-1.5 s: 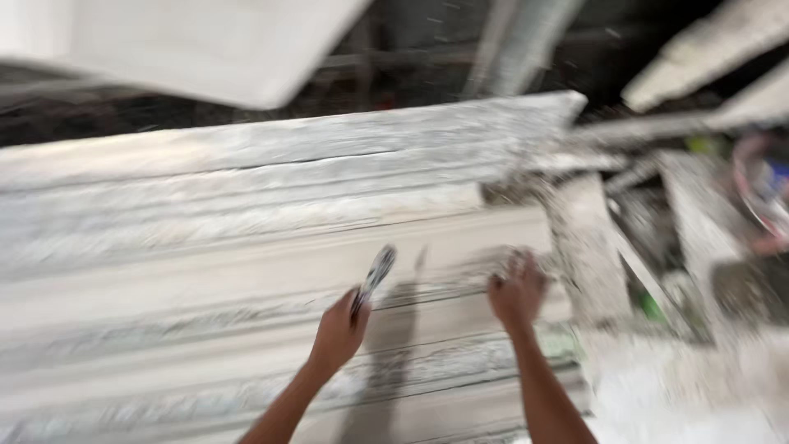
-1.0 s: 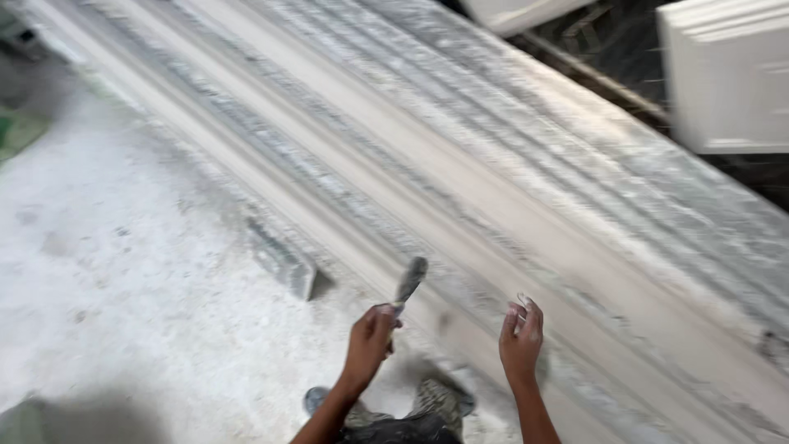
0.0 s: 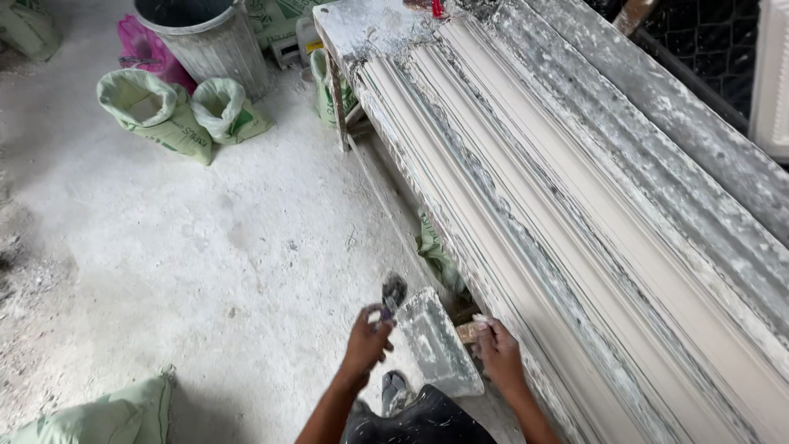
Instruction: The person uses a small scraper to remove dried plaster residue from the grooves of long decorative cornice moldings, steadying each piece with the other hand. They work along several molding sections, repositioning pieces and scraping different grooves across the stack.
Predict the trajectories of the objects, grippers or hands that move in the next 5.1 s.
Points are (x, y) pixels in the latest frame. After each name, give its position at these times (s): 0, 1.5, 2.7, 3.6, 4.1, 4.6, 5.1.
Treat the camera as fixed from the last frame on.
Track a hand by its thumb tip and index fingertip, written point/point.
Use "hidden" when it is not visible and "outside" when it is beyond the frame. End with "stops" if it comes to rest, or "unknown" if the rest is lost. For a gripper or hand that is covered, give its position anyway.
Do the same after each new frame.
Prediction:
small metal scraper: (390, 302) (367, 135) (469, 80) (449, 58) (450, 58) (457, 77) (487, 112)
left hand: (390, 323)/(383, 309) (370, 142)/(369, 150) (486, 93)/(462, 89) (470, 75)/(461, 76) (437, 63)/(439, 60) (439, 72)/(447, 80) (469, 99)/(473, 112)
right hand: (480, 328)/(476, 321) (480, 179)/(479, 178) (522, 174)/(544, 171) (520, 176)/(543, 174) (526, 180)/(549, 176) (500, 216)/(518, 226) (493, 206)/(517, 217)

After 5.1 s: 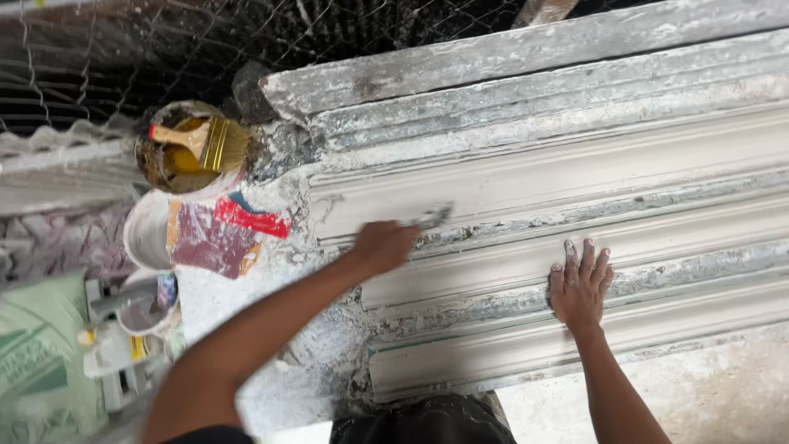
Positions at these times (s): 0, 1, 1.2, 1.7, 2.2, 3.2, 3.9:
small metal scraper: (428, 221) (529, 197) (591, 185) (705, 168) (749, 165) outside outside
left hand: (402, 238)/(414, 235) (508, 219)/(511, 208) (574, 204)/(571, 199) (676, 192)/(672, 190) (731, 182)/(722, 181) outside outside
right hand: (555, 268)/(570, 243) (539, 264)/(552, 239) (564, 281)/(572, 253) (734, 258)/(750, 235) (727, 261)/(739, 244) outside outside

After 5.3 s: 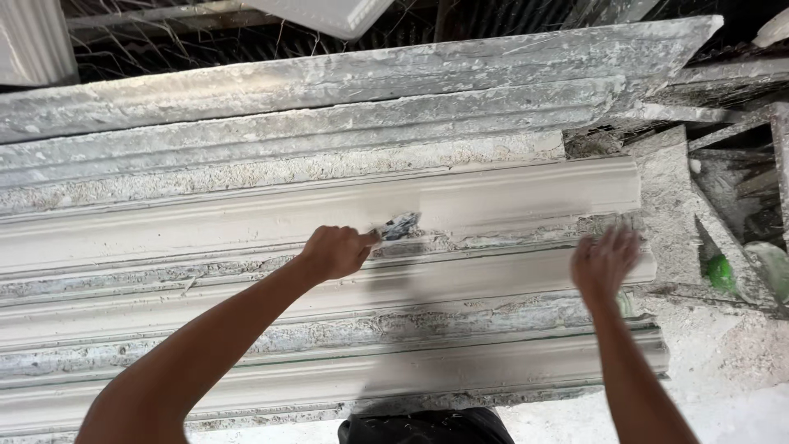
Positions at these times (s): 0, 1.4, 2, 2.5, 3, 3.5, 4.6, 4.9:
small metal scraper: (391, 231) (427, 238) (500, 233) (519, 228) (603, 227) (597, 221) (636, 216) (491, 253)
left hand: (360, 247)/(369, 239) (407, 255)/(421, 247) (461, 253)/(473, 245) (513, 254)/(525, 242) (574, 253)/(581, 243) (602, 250)/(601, 244) (637, 241)/(619, 247) (469, 288)/(480, 255)
right hand: (591, 231)/(617, 218) (602, 231)/(629, 219) (611, 231)/(637, 217) (616, 232)/(637, 219) (623, 231)/(638, 217) (644, 226)/(655, 217) (652, 226)/(661, 216) (639, 220)/(654, 212)

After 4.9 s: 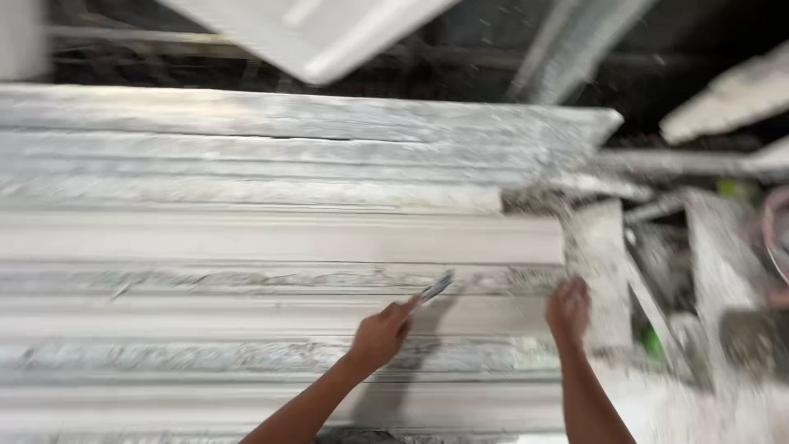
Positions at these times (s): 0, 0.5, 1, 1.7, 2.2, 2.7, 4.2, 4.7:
small metal scraper: (429, 292) (213, 395) outside outside outside outside outside outside
left hand: (406, 324)/(418, 293) (223, 430)/(206, 410) outside outside outside outside outside outside
right hand: (564, 276)/(579, 271) (352, 331)/(357, 340) outside outside outside outside outside outside

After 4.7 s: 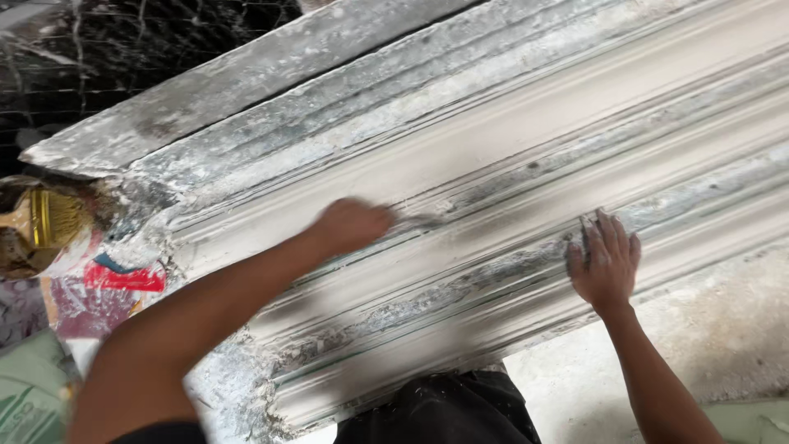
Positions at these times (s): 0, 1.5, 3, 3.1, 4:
small metal scraper: (415, 218) (638, 113) outside outside outside
left hand: (379, 230)/(380, 224) (619, 118)/(618, 98) outside outside outside
right hand: (574, 247)/(587, 227) (788, 153)/outside outside outside outside

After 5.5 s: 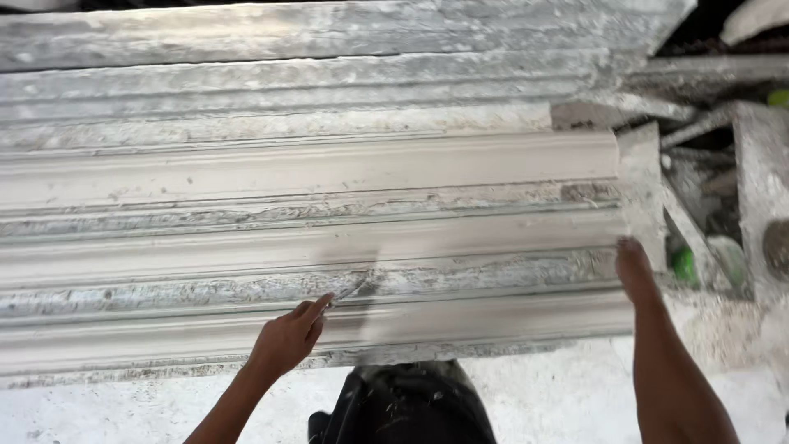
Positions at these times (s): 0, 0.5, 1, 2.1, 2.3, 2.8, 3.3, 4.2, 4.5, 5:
small metal scraper: (344, 294) (353, 293) (329, 307) (572, 262) (546, 300) (337, 271) (485, 261) (601, 258) (523, 258) (595, 269)
long narrow plaster cornice molding: (259, 249) (264, 254) (276, 252) (312, 238) (303, 240) (276, 241) (295, 241) stops
left hand: (321, 320)/(330, 291) (335, 318)/(341, 292) (295, 332)/(312, 311) (559, 287)/(562, 276) (503, 317)/(530, 301) (318, 296)/(328, 281) (466, 282)/(476, 274) (586, 288)/(582, 278) (505, 291)/(508, 281) (571, 291)/(591, 262)
right hand: (613, 240)/(610, 242) (626, 224)/(625, 228) (650, 225)/(645, 228) (635, 209)/(635, 232) (625, 218)/(624, 233) (611, 230)/(618, 230) (593, 263)/(621, 253) (596, 264)/(630, 242) (599, 266)/(609, 247) (607, 261)/(627, 249)

